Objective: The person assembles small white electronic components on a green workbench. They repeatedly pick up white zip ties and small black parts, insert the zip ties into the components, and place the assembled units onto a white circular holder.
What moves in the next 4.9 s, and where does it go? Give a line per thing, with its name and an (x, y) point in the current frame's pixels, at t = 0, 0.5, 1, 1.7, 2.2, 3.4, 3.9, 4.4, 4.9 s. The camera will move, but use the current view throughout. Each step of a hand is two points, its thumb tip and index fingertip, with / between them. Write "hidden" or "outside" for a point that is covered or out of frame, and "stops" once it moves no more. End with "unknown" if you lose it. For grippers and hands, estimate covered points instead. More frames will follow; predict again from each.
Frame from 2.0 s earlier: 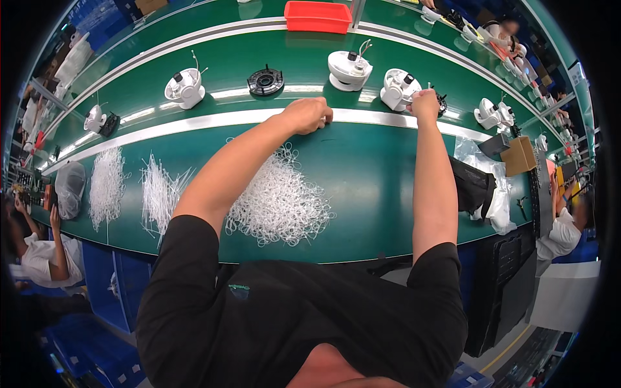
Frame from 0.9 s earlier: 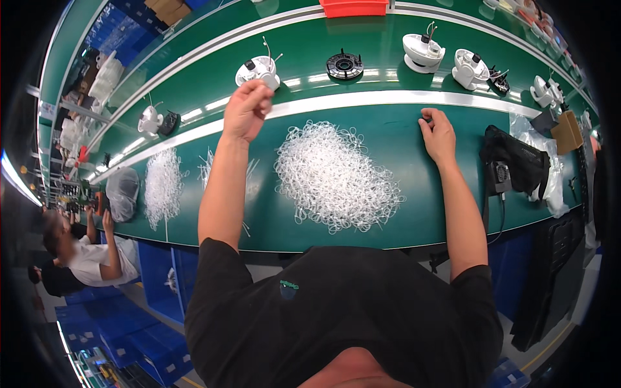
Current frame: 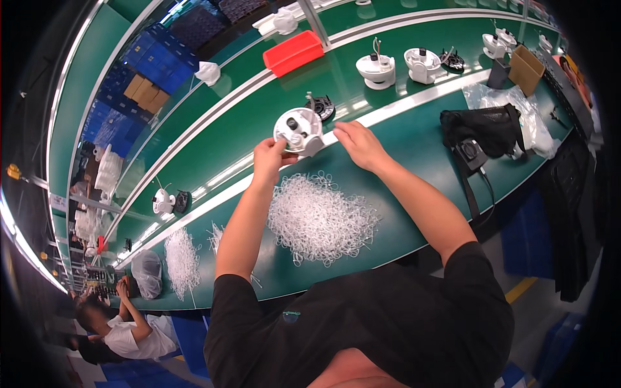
white round housing with wires: (299, 132) (366, 153) (368, 154) (365, 154) (366, 153) stops
left hand: (285, 138)/(289, 140) (346, 155)/(347, 160) (346, 155)/(348, 160) (347, 156)/(349, 161) (346, 157)/(347, 162) (346, 121)/(344, 115) (356, 128)/(354, 121) (357, 130)/(355, 127) (361, 134)/(359, 131)
right hand: (337, 131)/(338, 128) (371, 122)/(369, 124) (381, 115)/(372, 120) (386, 121)/(381, 118) (380, 123)/(372, 123) (361, 125)/(358, 126) (362, 128)/(360, 128) (364, 129)/(359, 122) (363, 117)/(359, 116)

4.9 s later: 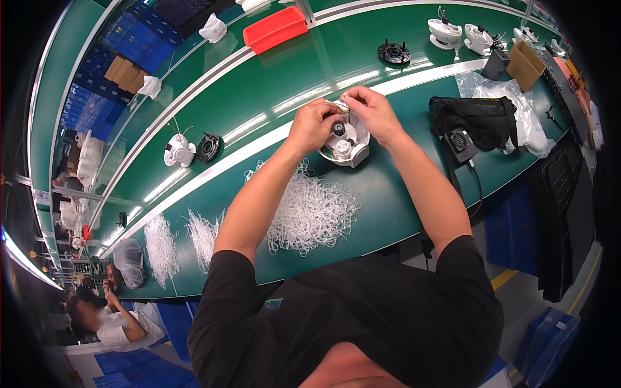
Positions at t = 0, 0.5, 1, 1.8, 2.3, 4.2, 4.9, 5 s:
white round housing with wires: (344, 140) (346, 142) (347, 136) (347, 141) (327, 85) (345, 57) stops
looped white zip tie: (341, 105) (333, 107) (352, 94) (341, 114) hidden hidden hidden hidden
looped white zip tie: hidden hidden hidden hidden hidden (304, 160) (250, 122) (256, 122)
left hand: (341, 117)/(339, 114) (342, 116)/(341, 113) (333, 124)/(338, 119) (330, 118)/(325, 113) (305, 93)/(310, 98) (307, 151)/(300, 152) (244, 123)/(246, 122) (252, 124)/(253, 123)
right hand: (344, 100)/(340, 98) (343, 113)/(342, 107) (355, 96)/(351, 103) (352, 121)/(350, 115) (373, 100)/(372, 100) (370, 109)/(370, 106) stops

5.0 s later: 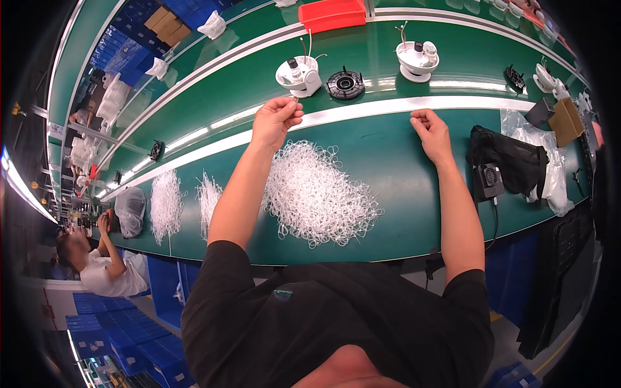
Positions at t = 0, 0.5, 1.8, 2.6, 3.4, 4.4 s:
white round housing with wires: (299, 76) (299, 76) (394, 152) (399, 149) (395, 148) (402, 149)
looped white zip tie: (296, 100) (291, 83) hidden (383, 101) (390, 109) (398, 121)
left hand: (292, 102)/(293, 101) (284, 84)/(284, 82) (367, 133)/(367, 145) (376, 98)/(376, 97) (390, 116)/(386, 116) (384, 120)/(380, 118)
right hand: (413, 120)/(413, 116) (412, 120)/(413, 117) (399, 111)/(397, 107) (394, 113)/(393, 109) (397, 112)/(394, 107) (405, 134)/(406, 129)

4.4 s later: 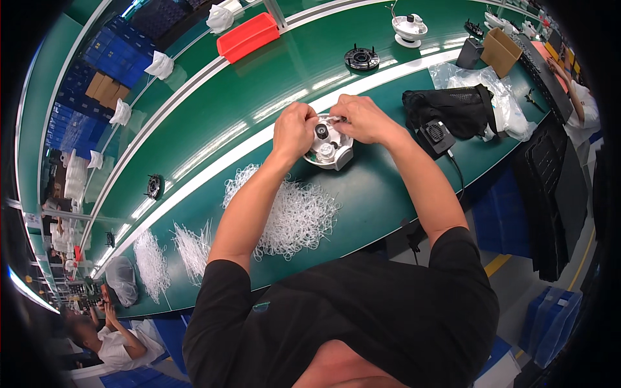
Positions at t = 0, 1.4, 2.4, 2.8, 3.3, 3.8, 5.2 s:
white round housing with wires: (328, 142) (247, 93) stops
white zip tie: hidden hidden hidden (191, 222) (217, 218) (220, 219) hidden
left hand: (315, 121)/(310, 120) (207, 136)/(207, 141) (204, 221)/(203, 222) (176, 215)/(179, 214) (214, 223)/(214, 218) (216, 220)/(216, 215) (194, 226)/(192, 227)
right hand: (338, 126)/(337, 121) (360, 109)/(360, 107) (369, 103)/(368, 100) (258, 162)/(252, 152) (221, 217)/(216, 209) (226, 219)/(222, 218) (247, 193)/(247, 189)

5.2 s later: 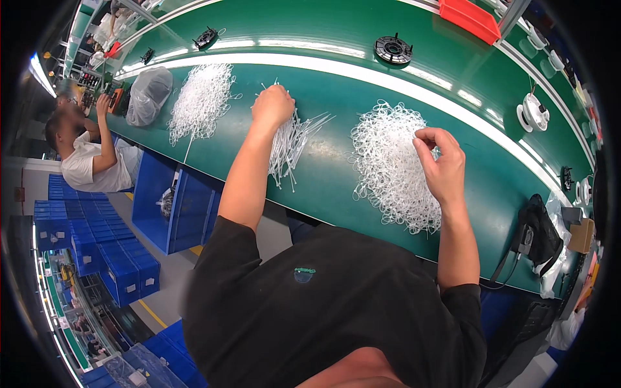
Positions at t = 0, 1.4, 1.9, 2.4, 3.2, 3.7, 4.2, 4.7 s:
left hand: (290, 101)/(285, 100) (361, 118)/(362, 112) (353, 111)/(353, 109) (369, 124)/(367, 119) (367, 123)/(364, 120) (348, 107)/(343, 104) (291, 91)/(287, 90) (332, 81)/(331, 81)
right hand: (417, 140)/(421, 137) (379, 127)/(385, 117) (373, 136)/(374, 130) (382, 128)/(385, 120) (379, 132)/(381, 128) (395, 131)/(399, 127) (410, 134)/(414, 133) (373, 130)/(379, 115)

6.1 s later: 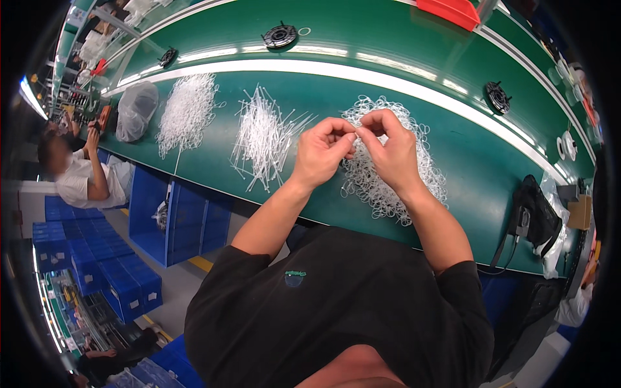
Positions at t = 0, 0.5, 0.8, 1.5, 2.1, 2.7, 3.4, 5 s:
white zip tie: hidden hidden (297, 103) (357, 123) (353, 126) (359, 136) hidden hidden
left hand: (352, 135)/(353, 130) (294, 108)/(289, 107) (297, 99)/(293, 99) (348, 126)/(349, 120) (347, 126)/(347, 121) (353, 134)/(354, 128) (278, 106)/(272, 106) (339, 121)/(339, 116)
right hand: (361, 128)/(367, 121) (391, 126)/(395, 121) (383, 129)/(387, 123) (364, 124)/(369, 117) (361, 130)/(362, 125) (364, 135)/(371, 132) (391, 131)/(396, 124) (356, 132)/(357, 128)

